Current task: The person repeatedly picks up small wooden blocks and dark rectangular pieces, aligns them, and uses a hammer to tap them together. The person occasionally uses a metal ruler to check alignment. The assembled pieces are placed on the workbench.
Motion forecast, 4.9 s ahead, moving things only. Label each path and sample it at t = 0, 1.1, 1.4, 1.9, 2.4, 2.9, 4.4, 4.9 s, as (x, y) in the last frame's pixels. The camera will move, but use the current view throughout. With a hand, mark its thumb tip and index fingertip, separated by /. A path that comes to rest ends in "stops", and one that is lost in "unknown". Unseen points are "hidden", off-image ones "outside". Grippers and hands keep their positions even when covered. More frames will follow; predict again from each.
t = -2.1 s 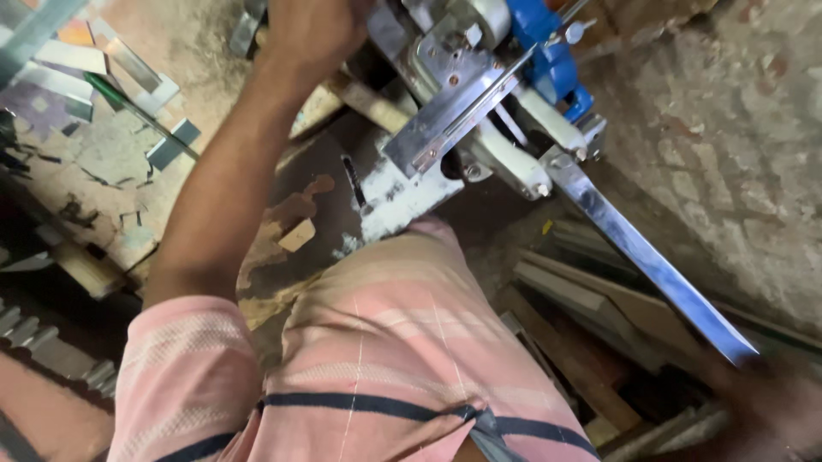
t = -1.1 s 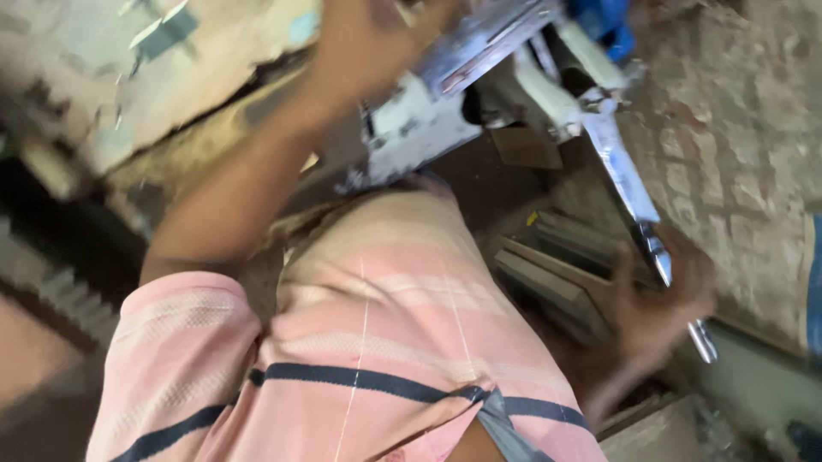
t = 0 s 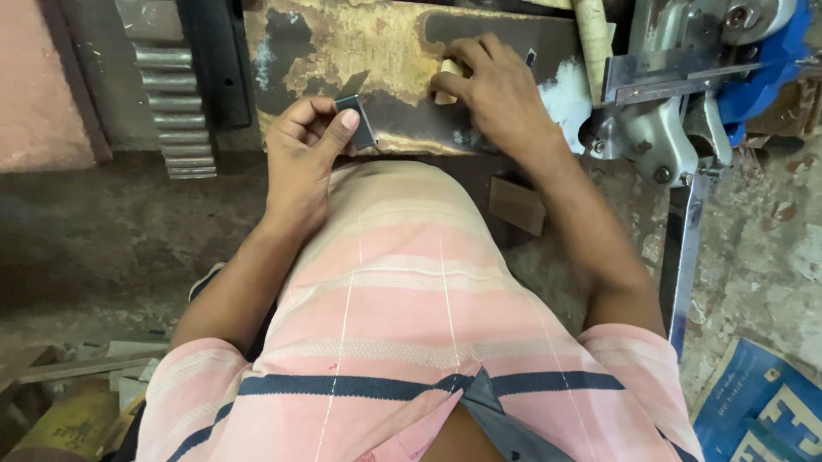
small wooden block: (448, 81) (417, 126) (422, 143) (427, 144) (439, 148) (459, 114) (441, 123) (441, 123)
bent dark metal strip: (356, 118) (397, 108) (408, 116) (421, 114) (408, 110) (399, 30) hidden hidden
long steel lever handle of the bending machine: (682, 285) (682, 285) (682, 285) (682, 285) (682, 285) (682, 285) (606, 342) (607, 335)
left hand: (352, 115)/(343, 114) (394, 125)/(394, 118) (403, 135)/(401, 125) (405, 135)/(401, 127) (397, 105)/(397, 97) (400, 42)/(393, 36) unknown
right hand: (458, 90)/(441, 82) (422, 124)/(417, 116) (424, 143)/(422, 133) (423, 144)/(427, 135) (444, 145)/(441, 136) (458, 122)/(472, 91) (610, 405)/(622, 421) (613, 393)/(626, 417)

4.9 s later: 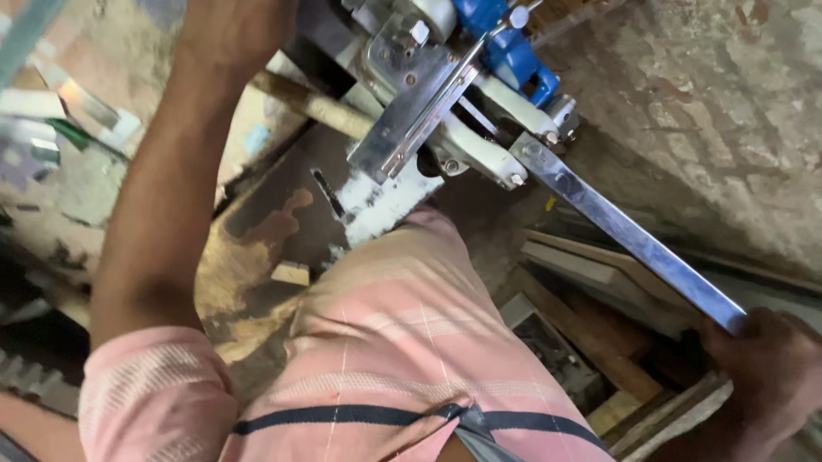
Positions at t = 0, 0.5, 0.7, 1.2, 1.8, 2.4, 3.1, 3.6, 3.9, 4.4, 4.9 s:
small wooden block: (292, 273) (292, 273) (292, 273) (269, 276) (277, 293) (264, 303) (248, 318) hidden hidden hidden hidden
bent dark metal strip: hidden hidden (191, 245) (217, 326) (256, 295) (247, 290) (231, 303) (190, 296) (182, 266) (198, 285) (192, 317)
hammer with wooden handle: (298, 99) (298, 99) (298, 99) (298, 99) (298, 99) (298, 99) (298, 99) (289, 117) outside (236, 273) (250, 322)
long steel lever handle of the bending machine: (649, 250) (613, 217) stops
right hand: (695, 306)/(728, 323) (515, 216)/(523, 203) (318, 253)/(305, 235) (278, 272)/(273, 253) (284, 286)/(282, 280) (286, 289)/(282, 275) (254, 309)/(258, 274) (265, 154)/(223, 135) (313, 31)/(330, 9) (247, 280)/(229, 282) (259, 296)/(241, 292)

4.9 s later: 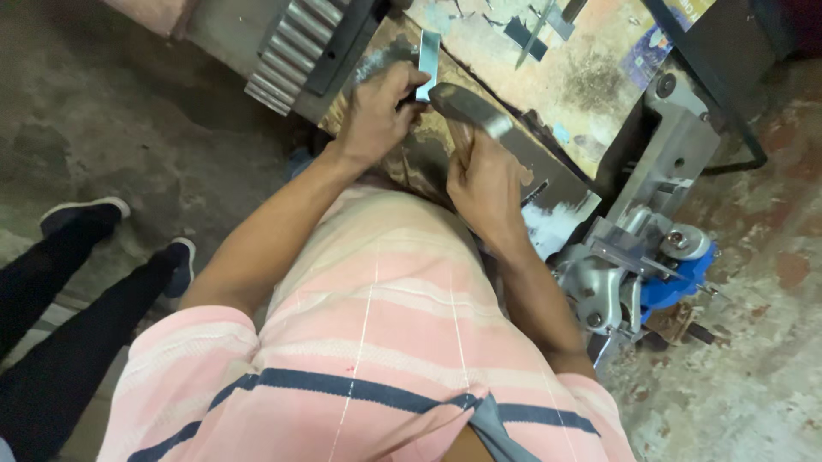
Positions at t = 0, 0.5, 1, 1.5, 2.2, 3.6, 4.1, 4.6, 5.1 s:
small wooden block: hidden (480, 129) (531, 155) (508, 143) (524, 177) (546, 139) (539, 157) (513, 175) (529, 171)
bent dark metal strip: (426, 71) (480, 106) (544, 143) (516, 151) (524, 183) (549, 147) (548, 146) (525, 85) (528, 138)
hammer with wooden handle: (467, 157) (589, 137) (604, 167) stops
thin dark saw blade piece: (533, 194) (533, 194) (533, 194) (533, 194) (536, 191) (565, 163) stops
left hand: (419, 100)/(423, 70) (468, 137)/(474, 100) (525, 159)/(541, 130) (512, 154)/(503, 145) (513, 187)/(528, 154) (547, 152)/(545, 150) (531, 156)/(534, 143) (522, 103)/(520, 96) (535, 124)/(521, 139)
right hand: (461, 150)/(469, 133) (581, 135)/(597, 126) (523, 170)/(525, 166) (536, 178)/(551, 180) (524, 192)/(529, 185) (527, 173)/(544, 162) (531, 169)/(530, 163) (510, 187)/(512, 181) (575, 180)/(609, 160)

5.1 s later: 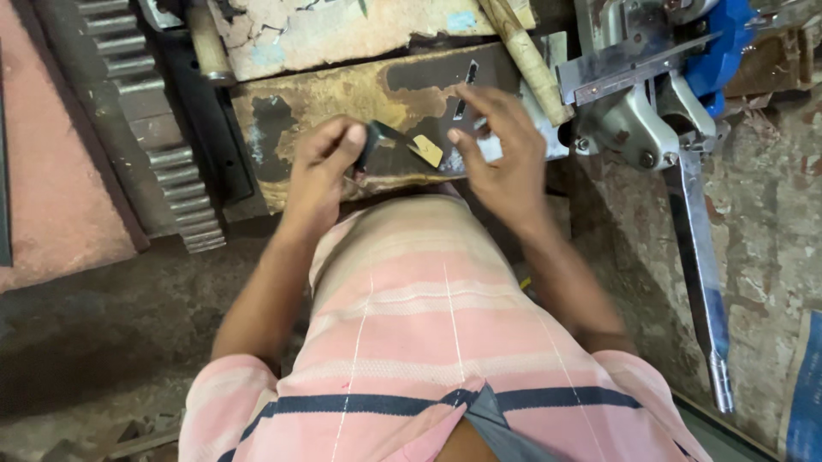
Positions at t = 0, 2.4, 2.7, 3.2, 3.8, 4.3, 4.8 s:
small wooden block: (428, 150) (428, 150) (428, 150) (428, 150) (428, 150) (428, 150) (409, 120)
bent dark metal strip: (374, 136) hidden hidden hidden (694, 29) (391, 156) (284, 114)
long steel lever handle of the bending machine: (699, 276) (666, 319) (653, 318) (656, 325) (713, 249) (671, 235) (671, 235)
right hand: (440, 133)/(451, 84) (684, 403)/(702, 418) (679, 405)/(693, 418) (661, 400)/(687, 421) (662, 263)/(685, 248) (436, 144)/(423, 125) (407, 126)/(414, 113)

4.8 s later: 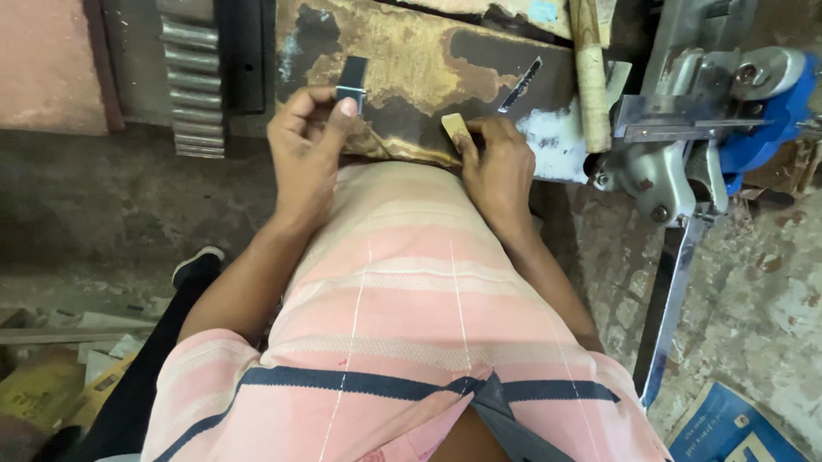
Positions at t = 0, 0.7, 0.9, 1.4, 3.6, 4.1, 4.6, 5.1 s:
small wooden block: (456, 131) (445, 148) (443, 146) (447, 143) (430, 132) stops
bent dark metal strip: (351, 87) (437, 124) (438, 122) (442, 120) hidden hidden hidden (420, 98)
long steel lever handle of the bending machine: (664, 312) (664, 312) (664, 312) (664, 312) (602, 381) (610, 353) (633, 340) (633, 338)
left hand: (349, 109)/(346, 101) (421, 135)/(427, 130) (421, 134)/(426, 129) (425, 136)/(432, 125) unknown
right hand: (457, 138)/(468, 128) (461, 153)/(465, 134) (458, 153)/(462, 132) (461, 146)/(474, 127) (587, 414)/(599, 436) (607, 412)/(618, 430) (624, 374)/(639, 387) (488, 159)/(500, 137)

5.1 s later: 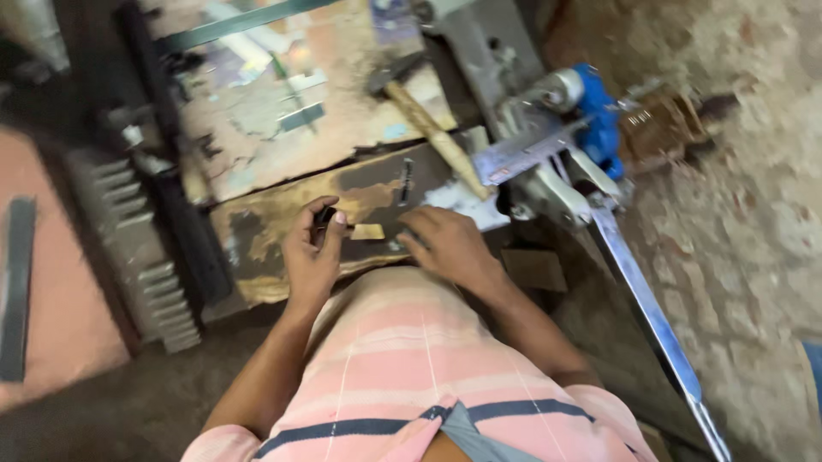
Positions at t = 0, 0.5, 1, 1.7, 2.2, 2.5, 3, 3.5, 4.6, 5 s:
small wooden block: (367, 231) (367, 231) (354, 232) (335, 244) (338, 245) (331, 249) (332, 249) (342, 275) (353, 233) (353, 233)
bent dark metal strip: (326, 221) (289, 239) (299, 231) (329, 231) (333, 233) (333, 236) (330, 233) (351, 254) (481, 57) (462, 54)
long steel lever handle of the bending machine: (655, 323) (655, 323) (655, 323) (655, 323) (655, 323) (655, 323) (655, 323) (655, 323) (628, 351) (628, 360)
left hand: (340, 213)/(336, 199) (289, 246)/(281, 228) (310, 241)/(291, 217) (347, 267)/(327, 225) (345, 262)/(336, 226) (332, 257)/(328, 234) (321, 248)/(313, 223) (343, 252)/(335, 259) (465, 66)/(462, 57) (454, 74)/(471, 48)
right hand: (400, 235)/(400, 215) (372, 230)/(368, 212) (364, 242)/(356, 228) (346, 251)/(340, 241) (349, 256)/(342, 243) (345, 260)/(340, 251) (347, 257)/(340, 248) (361, 278)/(354, 271) (664, 424)/(691, 438) (668, 439)/(694, 459)

